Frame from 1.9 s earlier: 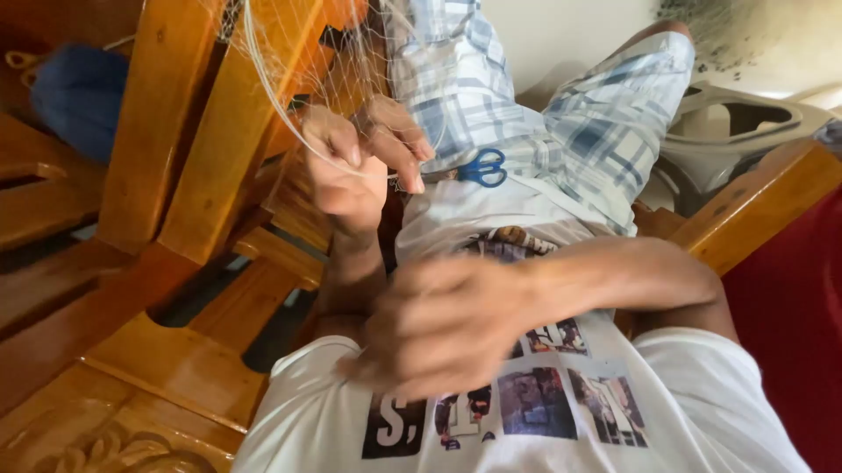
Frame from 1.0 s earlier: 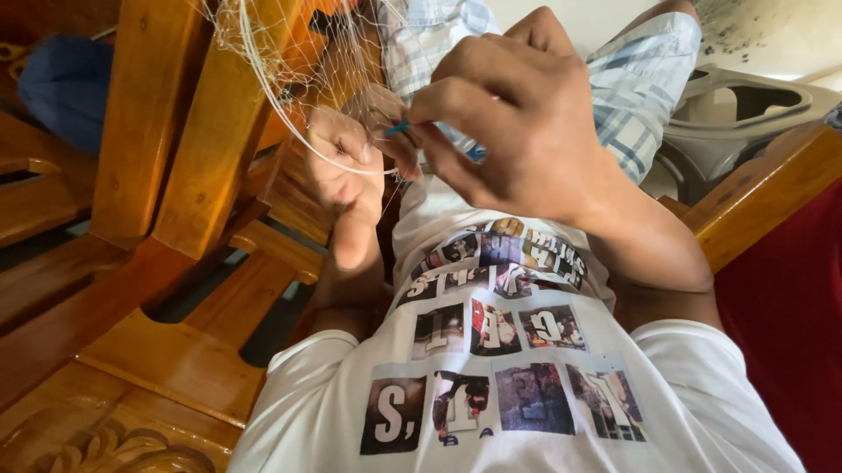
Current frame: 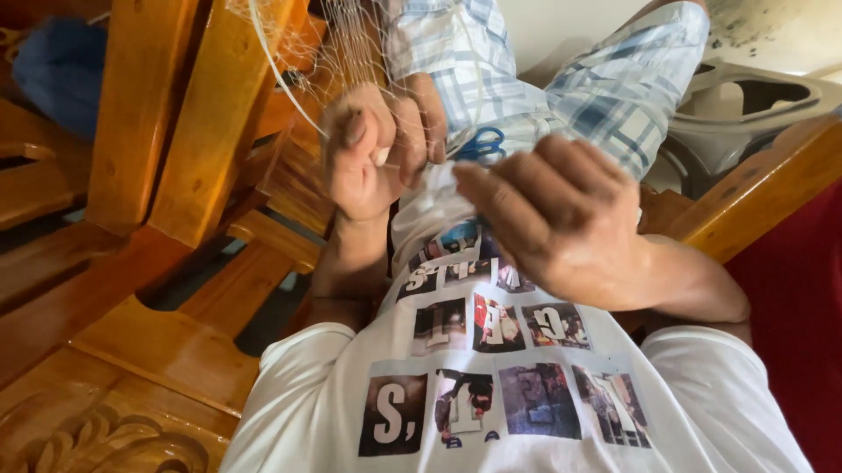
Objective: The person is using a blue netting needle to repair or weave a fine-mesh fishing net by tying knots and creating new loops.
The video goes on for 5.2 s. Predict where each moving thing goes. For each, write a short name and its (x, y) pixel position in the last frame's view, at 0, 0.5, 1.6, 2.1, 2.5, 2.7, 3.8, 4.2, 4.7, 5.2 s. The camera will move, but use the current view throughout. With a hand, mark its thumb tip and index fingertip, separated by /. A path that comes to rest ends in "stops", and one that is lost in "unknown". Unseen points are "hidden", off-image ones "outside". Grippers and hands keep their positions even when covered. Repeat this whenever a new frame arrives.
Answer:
blue netting needle: (457, 229) (474, 195) (530, 145) (538, 107) (522, 61) (524, 54) (449, 164) (423, 95) (416, 118) (430, 124)
fine-mesh fishing net with white cord: (335, 68) (343, 62) (316, 46) (313, 44) (301, 18) (298, 30) (332, 45) (341, 48) (360, 59) (359, 55)
left hand: (369, 125)/(387, 158) (381, 137)/(400, 128) (334, 137)/(358, 167) (338, 126)/(357, 162) (369, 130)/(386, 156) (376, 123)/(397, 156) (379, 113)/(392, 126) (362, 99)/(381, 124) (381, 119)/(386, 137) (385, 127)/(391, 146)
right hand: (466, 176)/(466, 175) (447, 211)/(421, 157) (456, 169)/(430, 166) (464, 133)/(436, 134) (449, 88)/(419, 90) (454, 81)/(423, 88) (486, 170)/(470, 150) (435, 89)/(447, 85) (434, 110)/(438, 108) (455, 117)/(451, 115)

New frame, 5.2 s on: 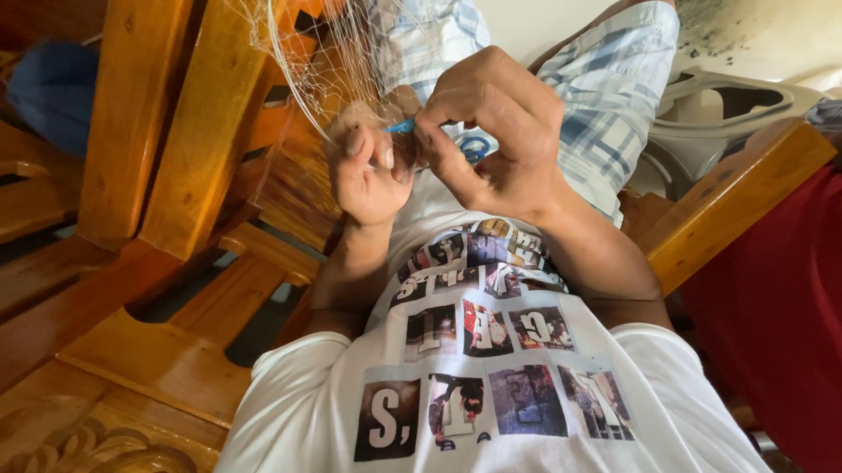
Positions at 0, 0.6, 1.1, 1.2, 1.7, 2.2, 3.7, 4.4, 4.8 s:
blue netting needle: (405, 127) (397, 137) (404, 127) (383, 135) (384, 304) (407, 251) (262, 187) (279, 175) (312, 192)
fine-mesh fishing net with white cord: (339, 66) (331, 59) (325, 46) (325, 40) (315, 62) (320, 74) (312, 34) (308, 66) (321, 66)
left hand: (367, 134)/(374, 153) (361, 138)/(383, 141) (357, 139)/(365, 154) (355, 143)/(355, 151) (340, 135)/(357, 155) (365, 130)/(358, 160) (349, 128)/(357, 124) (337, 117)/(353, 112) (364, 129)/(383, 127)
right hand: (429, 120)/(425, 119) (419, 127)/(416, 127) (413, 131)/(407, 110) (395, 149)/(378, 107) (373, 288)/(386, 315) (406, 199)/(378, 198) (319, 189)/(334, 208) (438, 160)/(428, 126) (403, 111)/(424, 98)

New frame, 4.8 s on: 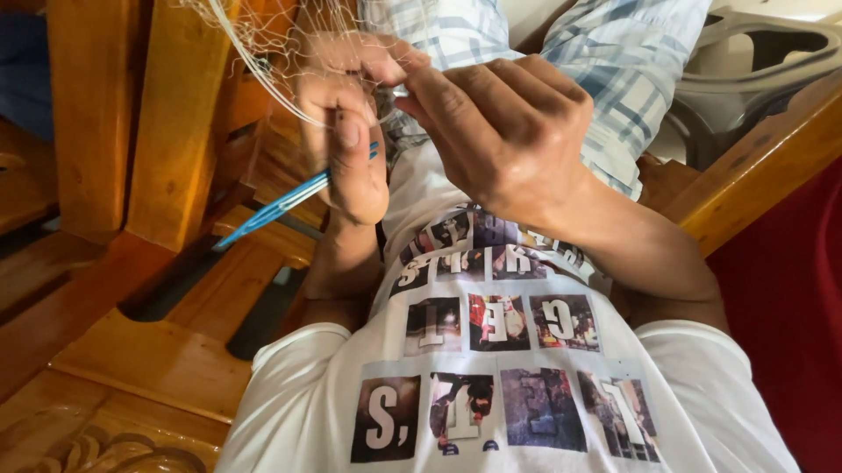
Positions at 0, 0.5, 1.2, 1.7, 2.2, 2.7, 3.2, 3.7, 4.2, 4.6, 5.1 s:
blue netting needle: (292, 198) (284, 189) (255, 130) (243, 128) (211, 167) (741, 19) (330, 55) (325, 218) (398, 132) (391, 307) (428, 386)
fine-mesh fishing net with white cord: (289, 46) (269, 50) (298, 34) (292, 43) (293, 3) (250, 8) (270, 24) (250, 19) (200, 31) (166, 2) outside
small metal clipper: (397, 92) (371, 67) (393, 89) (405, 143) (414, 156) (422, 168) stops
left hand: (346, 124)/(371, 115) (337, 109)/(359, 82) (321, 74)/(351, 78) (301, 71)/(342, 51) (308, 66)/(330, 42) (281, 71)/(309, 74) (306, 91)/(321, 86) (298, 133)/(318, 136) (251, 117)/(251, 111) (280, 126)/(220, 115) (315, 125)/(292, 102)
right hand: (393, 93)/(418, 76) (376, 71)/(389, 20) (380, 122)/(385, 122) (410, 154)/(403, 154) (268, 190)/(240, 133) (665, 73)/(655, 34) (360, 40)/(351, 24) (336, 273)/(318, 270) (398, 98)/(375, 78) (332, 236)/(347, 247) (432, 378)/(377, 334)

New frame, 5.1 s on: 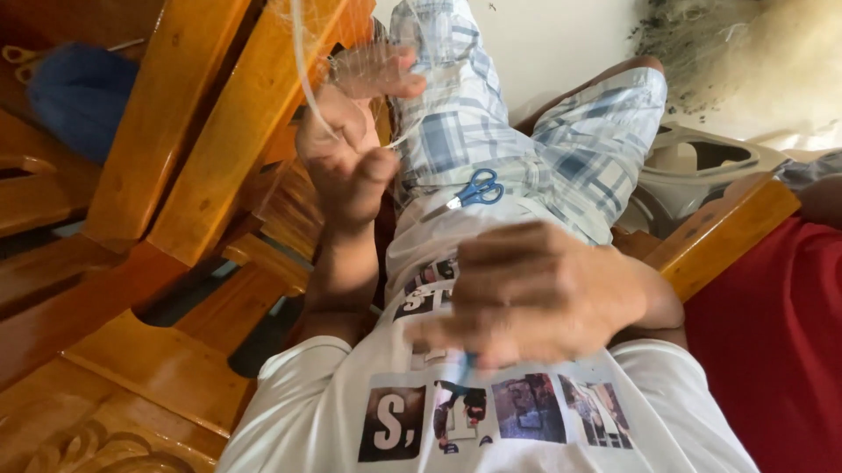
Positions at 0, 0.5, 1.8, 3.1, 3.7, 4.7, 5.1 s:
blue netting needle: (467, 365) (418, 130) (526, 122) (597, 107) (526, 161) (489, 191) (480, 203)
fine-mesh fishing net with white cord: (355, 63) (349, 82) (325, 75) (324, 80) (349, 73) (406, 77) (375, 80)
left hand: (394, 154)/(369, 138) (374, 156)/(381, 163) (359, 82)/(374, 97) (364, 76)/(390, 73) (368, 69)/(371, 75) (370, 72)/(364, 34) (380, 85)/(361, 77)
right hand: (472, 357)/(423, 322) (438, 123)/(447, 135) (500, 88)/(507, 86) (543, 61)/(574, 95) (476, 138)/(471, 135) (474, 141)/(451, 143) (456, 153)/(441, 156)

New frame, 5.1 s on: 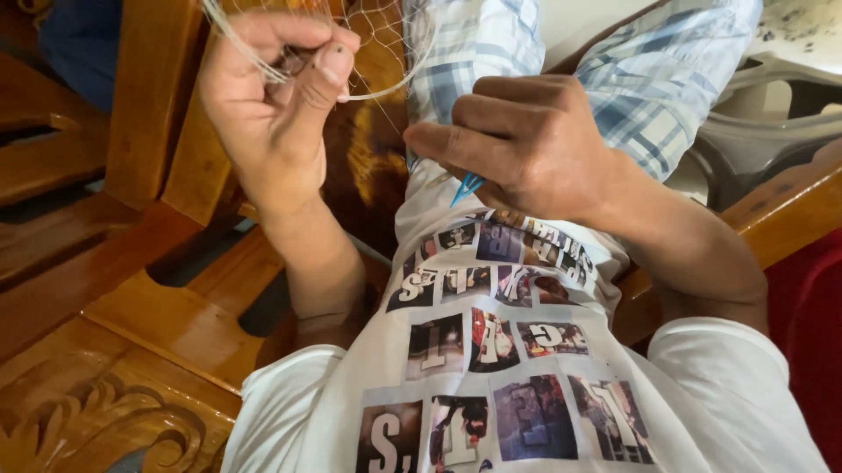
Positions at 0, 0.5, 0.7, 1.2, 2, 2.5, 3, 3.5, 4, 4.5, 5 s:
blue netting needle: (468, 187) (482, 176) (493, 172) (515, 158) (435, 158) (377, 158) (374, 258) (511, 145) (552, 11) (493, 37) (523, 39)
fine-mesh fishing net with white cord: (335, 39) (301, 43) (317, 51) (315, 38) (322, 50) (341, 61) (294, 63) (277, 59) (291, 45) (317, 43) (333, 31)
left hand: (341, 46)/(319, 35) (318, 88)/(308, 75) (309, 109)/(317, 88) (349, 108)/(355, 113) (397, 191)/(353, 144) (364, 182)/(349, 134) (326, 169)/(358, 168) (311, 105)/(338, 139) (314, 103)/(316, 119) (385, 102)/(317, 93) (390, 95)/(339, 94)
right hand: (440, 126)/(423, 129) (439, 153)/(416, 142) (487, 139)/(422, 137) (476, 127)/(440, 120) (420, 160)/(411, 160) (387, 156)/(391, 145) (366, 326)/(361, 355) (450, 108)/(460, 107) (449, 38)/(470, 2) (408, 64)/(428, 49) (440, 45)/(458, 40)

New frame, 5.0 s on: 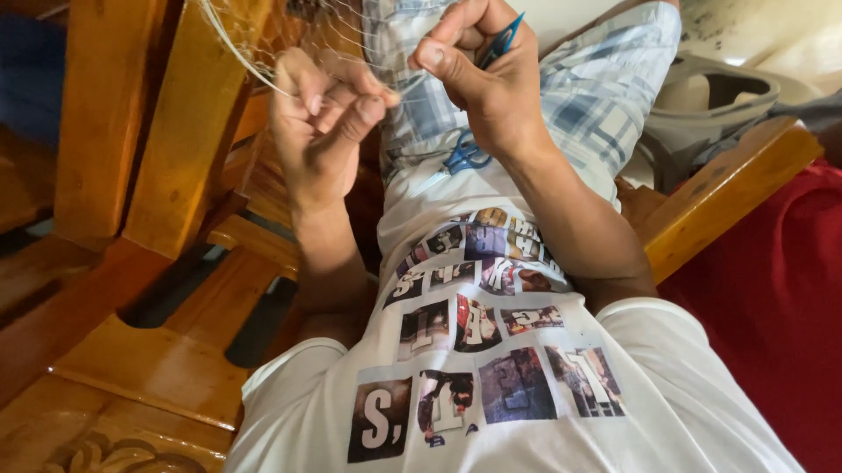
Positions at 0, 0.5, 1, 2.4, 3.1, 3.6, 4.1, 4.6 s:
blue netting needle: (501, 43) (578, 116) (417, 118) (421, 132) (416, 258) (468, 264) (392, 149) (397, 165)
fine-mesh fishing net with white cord: (316, 42) (312, 54) (300, 60) (319, 77) (276, 82) (306, 91) (287, 87) (304, 69)
left hand: (377, 103)/(325, 104) (399, 130)/(341, 116) (396, 133)/(341, 126) (403, 171)/(349, 145) (374, 155)/(323, 154) (375, 145)/(366, 151) (353, 131)/(328, 145) (380, 118)/(346, 127)
right hand: (423, 51)/(438, 46) (566, 132)/(523, 104) (428, 83)/(443, 75) (427, 93)/(435, 91) (377, 350)/(368, 351) (403, 274)/(385, 302) (373, 135)/(413, 116) (379, 240)/(341, 189)

